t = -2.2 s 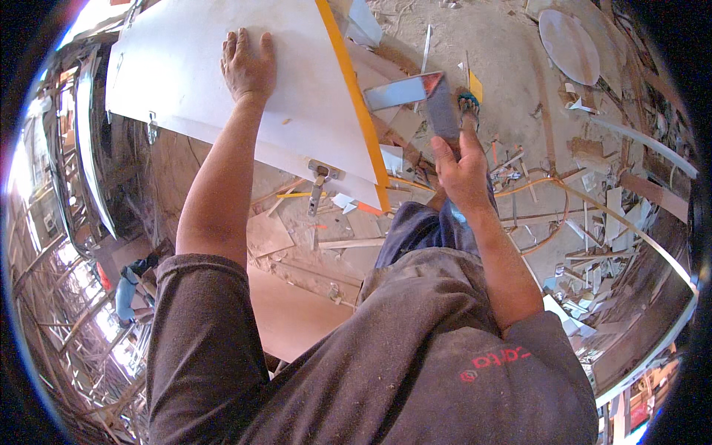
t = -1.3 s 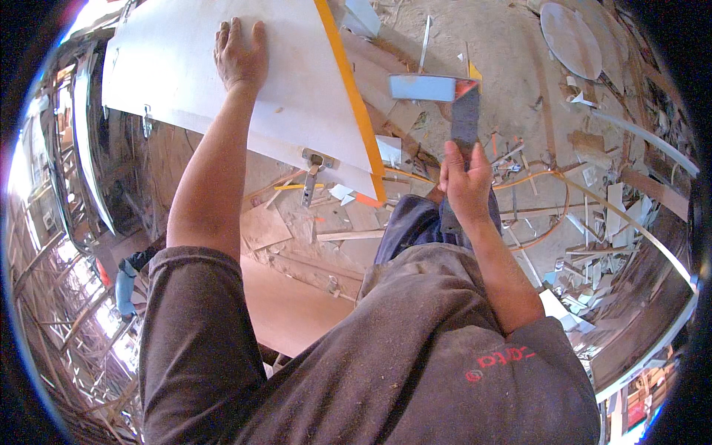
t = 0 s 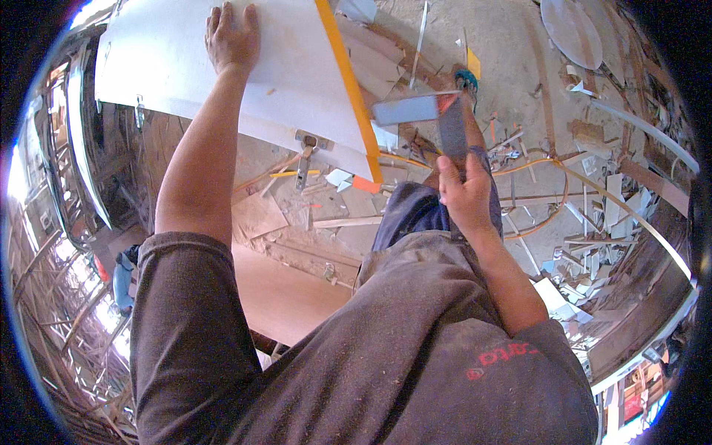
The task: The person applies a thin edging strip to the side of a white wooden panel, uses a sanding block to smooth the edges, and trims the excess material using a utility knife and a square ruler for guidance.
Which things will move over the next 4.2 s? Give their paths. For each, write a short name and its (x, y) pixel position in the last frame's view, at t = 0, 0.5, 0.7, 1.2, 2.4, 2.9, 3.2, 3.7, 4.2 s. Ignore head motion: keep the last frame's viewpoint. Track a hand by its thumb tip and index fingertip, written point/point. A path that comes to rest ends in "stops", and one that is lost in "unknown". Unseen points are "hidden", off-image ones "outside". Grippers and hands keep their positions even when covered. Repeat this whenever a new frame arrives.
metal try square with blue handle: (452, 131) (445, 145) (476, 144) (448, 162) (440, 119) (435, 98) (441, 93) (516, 47) hidden
left hand: (253, 6)/(228, 0) (246, 7)/(225, 5) (246, 9)/(224, 7) (246, 7)/(224, 6) (246, 9)/(224, 7) (246, 11)/(223, 9) (249, 10)/(224, 6) (257, 13)/(228, 8) (257, 22)/(229, 11)
right hand: (444, 157)/(450, 167) (442, 170)/(447, 178) (445, 174)/(451, 183) (442, 184)/(449, 193) (434, 148)/(438, 142) (427, 123)/(433, 129) (425, 120)/(431, 124) (511, 63)/(516, 59) unknown

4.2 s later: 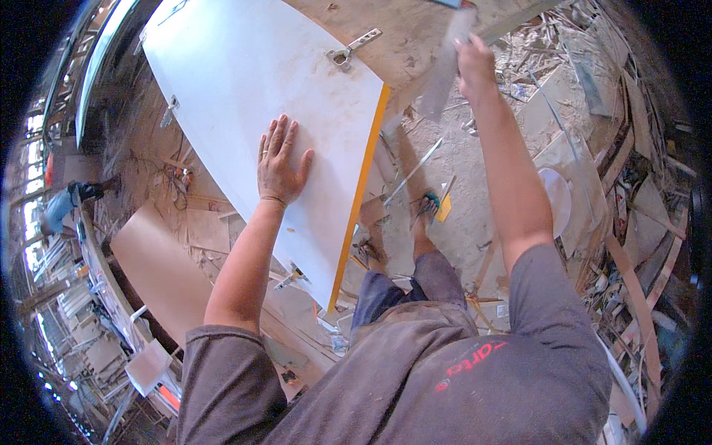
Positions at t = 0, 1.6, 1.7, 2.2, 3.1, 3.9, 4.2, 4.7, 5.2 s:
metal try square with blue handle: (456, 36) (407, 53) stops
right hand: (457, 41)/(466, 36) (388, 93)/(389, 98) (386, 93)/(387, 98) (404, 132)/(405, 132) (385, 129)/(382, 131) (380, 119)/(384, 122) (391, 147)/(394, 145) (376, 139)/(378, 139) (379, 136)/(380, 138)

